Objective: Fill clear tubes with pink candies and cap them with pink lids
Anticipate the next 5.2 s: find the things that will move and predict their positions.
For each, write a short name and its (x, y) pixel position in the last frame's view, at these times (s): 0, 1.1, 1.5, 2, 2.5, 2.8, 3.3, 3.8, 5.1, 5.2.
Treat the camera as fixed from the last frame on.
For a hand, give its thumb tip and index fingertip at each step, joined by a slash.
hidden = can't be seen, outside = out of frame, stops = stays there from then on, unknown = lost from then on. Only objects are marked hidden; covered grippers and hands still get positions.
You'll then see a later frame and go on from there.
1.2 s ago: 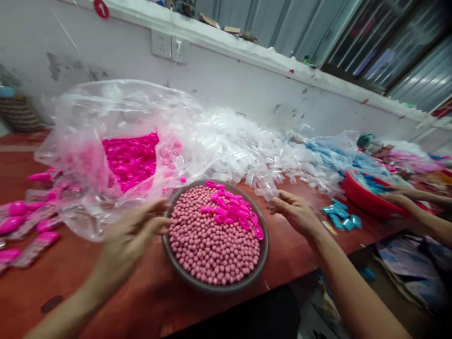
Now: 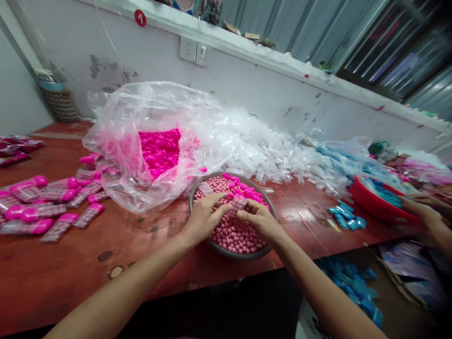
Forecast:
clear plastic tube: (238, 203) (225, 200) (224, 199) (230, 204) (230, 205) (229, 208) (227, 213) (226, 205) (76, 229) (60, 231)
clear plastic tube: (206, 190) (206, 190) (206, 190) (206, 190) (206, 190) (206, 190) (206, 190) (206, 190) (241, 205) (257, 223)
pink plastic lid: hidden hidden (239, 176) (239, 201) (241, 195) (236, 199) (234, 207) (232, 196) (88, 217) (73, 219)
left hand: (228, 204)/(230, 194) (225, 201)/(226, 195) (224, 201)/(225, 193) (226, 206)/(231, 199) (227, 208)/(233, 200) (228, 210)/(234, 202) (229, 214)/(236, 208) (226, 204)/(228, 200) (79, 201)/(71, 192) (120, 196)/(117, 186)
right hand: (238, 212)/(237, 208) (241, 179)/(233, 178) (235, 185)/(238, 183) (241, 203)/(238, 204) (241, 202)/(240, 196) (239, 206)/(236, 205) (238, 213)/(228, 203) (229, 217)/(231, 185) (240, 208)/(234, 197) (256, 220)/(249, 216)

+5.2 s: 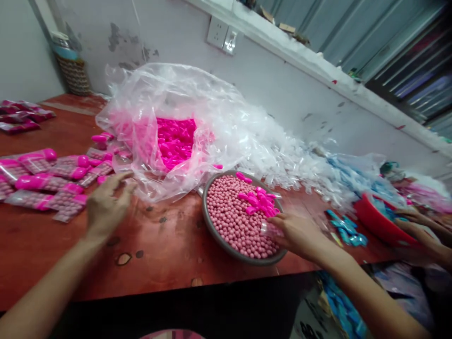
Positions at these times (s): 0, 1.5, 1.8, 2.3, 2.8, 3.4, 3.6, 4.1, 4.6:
clear plastic tube: (270, 230) (247, 199) (242, 196) (247, 206) (252, 209) (250, 219) (249, 217) (239, 206) (247, 207)
pink plastic lid: hidden (247, 172) (254, 170) (264, 210) (278, 214) (261, 218) (259, 216) (247, 201) (257, 204)
left hand: (137, 183)/(134, 172) (242, 205)/(243, 195) (241, 201)/(240, 195) (249, 205)/(244, 201) (246, 208)/(246, 199) (250, 222)/(257, 215) (249, 224)/(257, 217) (243, 211)/(248, 203) (245, 208)/(247, 199)
right hand: (271, 227)/(264, 221) (242, 175)/(241, 172) (249, 175)/(250, 176) (258, 205)/(256, 202) (264, 211)/(267, 202) (256, 222)/(263, 223) (260, 222)/(262, 224) (249, 212)/(249, 208) (275, 206)/(267, 200)

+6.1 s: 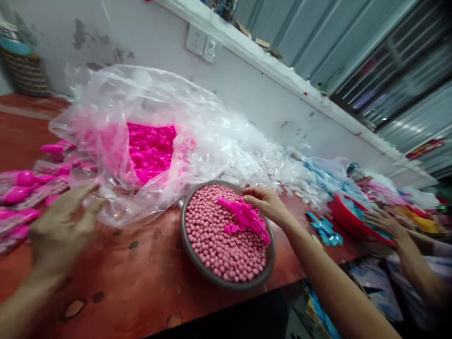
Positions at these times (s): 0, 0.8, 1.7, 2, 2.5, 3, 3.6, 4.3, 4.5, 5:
clear plastic tube: hidden hidden (225, 230) (229, 224) (206, 209) (217, 214) (228, 224) (226, 240) (227, 239) (222, 227)
pink plastic lid: hidden hidden (217, 221) (219, 222) (223, 223) (230, 224) (238, 218) (236, 239) (236, 238) (230, 221)
left hand: (101, 200)/(96, 183) (213, 228)/(216, 214) (213, 228)/(216, 211) (229, 231)/(237, 220) (210, 214)/(208, 206) (221, 218)/(219, 214) (227, 229)/(233, 221) (228, 243)/(236, 234) (228, 241)/(237, 233) (223, 225)/(229, 213)
right hand: (245, 196)/(242, 194) (263, 206)/(264, 204) (229, 233)/(226, 216) (237, 231)/(231, 217) (229, 226)/(226, 221) (232, 218)/(224, 206) (239, 226)/(234, 210) (241, 244)/(230, 230) (240, 243)/(230, 228) (254, 232)/(245, 206)

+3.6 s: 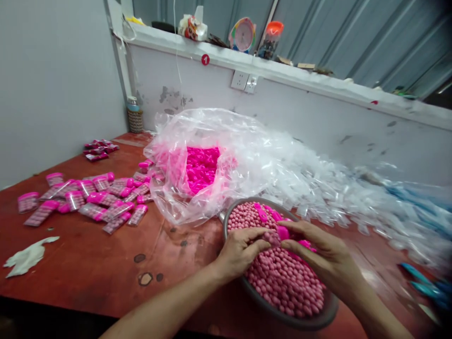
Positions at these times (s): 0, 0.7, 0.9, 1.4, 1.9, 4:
clear plastic tube: (272, 237) (267, 257) (269, 257) (265, 240) (267, 256) hidden
pink plastic lid: (283, 234) (280, 255) (281, 254) (274, 234) (280, 254) hidden
left hand: (270, 242)/(277, 236) (272, 258)/(281, 251) (272, 257)/(282, 250) (266, 237)/(272, 227) (273, 254)/(282, 244) (243, 215)/(247, 197)
right hand: (285, 241)/(279, 225) (287, 262)/(274, 245) (285, 260)/(274, 243) (302, 250)/(291, 223) (287, 248)/(273, 241) (319, 209)/(318, 208)

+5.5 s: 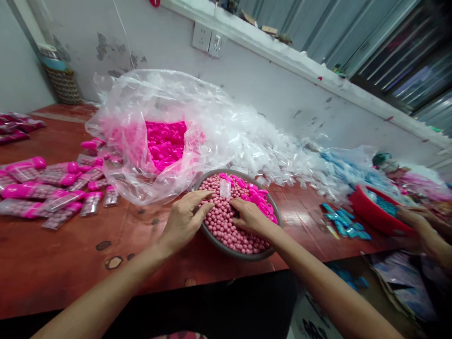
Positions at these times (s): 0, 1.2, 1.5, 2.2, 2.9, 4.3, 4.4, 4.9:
clear plastic tube: hidden hidden (240, 199) (246, 198) (233, 199) (223, 215) (223, 217) (211, 221)
pink plastic lid: hidden hidden hidden hidden hidden (232, 212) (232, 213) (219, 218)
left hand: (211, 203)/(214, 194) (222, 197)/(227, 189) (238, 208)/(242, 197) (244, 203)/(250, 200) (234, 203)/(236, 198) (227, 214)/(235, 207) (228, 218)/(235, 213) (218, 216)/(224, 210)
right hand: (236, 217)/(229, 210) (233, 211)/(226, 208) (245, 205)/(244, 197) (256, 201)/(252, 201) (254, 208)/(246, 204) (246, 206)/(237, 203) (239, 208)/(228, 206) (230, 208)/(222, 206)

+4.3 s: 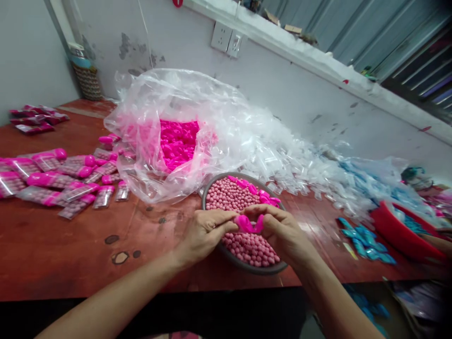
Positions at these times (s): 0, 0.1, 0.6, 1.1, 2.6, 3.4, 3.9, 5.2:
clear plastic tube: (234, 225) (235, 226) (226, 229) (223, 234) (90, 195) stops
clear plastic tube: hidden hidden hidden hidden (252, 208) (252, 210) (237, 197) (234, 222)
pink plastic lid: (246, 224) (246, 225) (237, 229) (230, 232) (102, 185) stops
pink plastic lid: hidden hidden hidden hidden hidden hidden (255, 186) (243, 220)
left hand: (239, 223)/(247, 217) (239, 228)/(247, 223) (228, 224)/(235, 218) (224, 225)/(229, 233) (246, 211)/(252, 197) (250, 211)/(254, 203) (238, 198)/(239, 193) (237, 221)/(246, 217)
right hand: (260, 217)/(250, 212) (252, 219)/(240, 214) (242, 218)/(233, 214) (228, 218)/(223, 216) (253, 218)/(249, 200) (264, 221)/(264, 217) (252, 187)/(252, 185) (250, 227)/(236, 206)

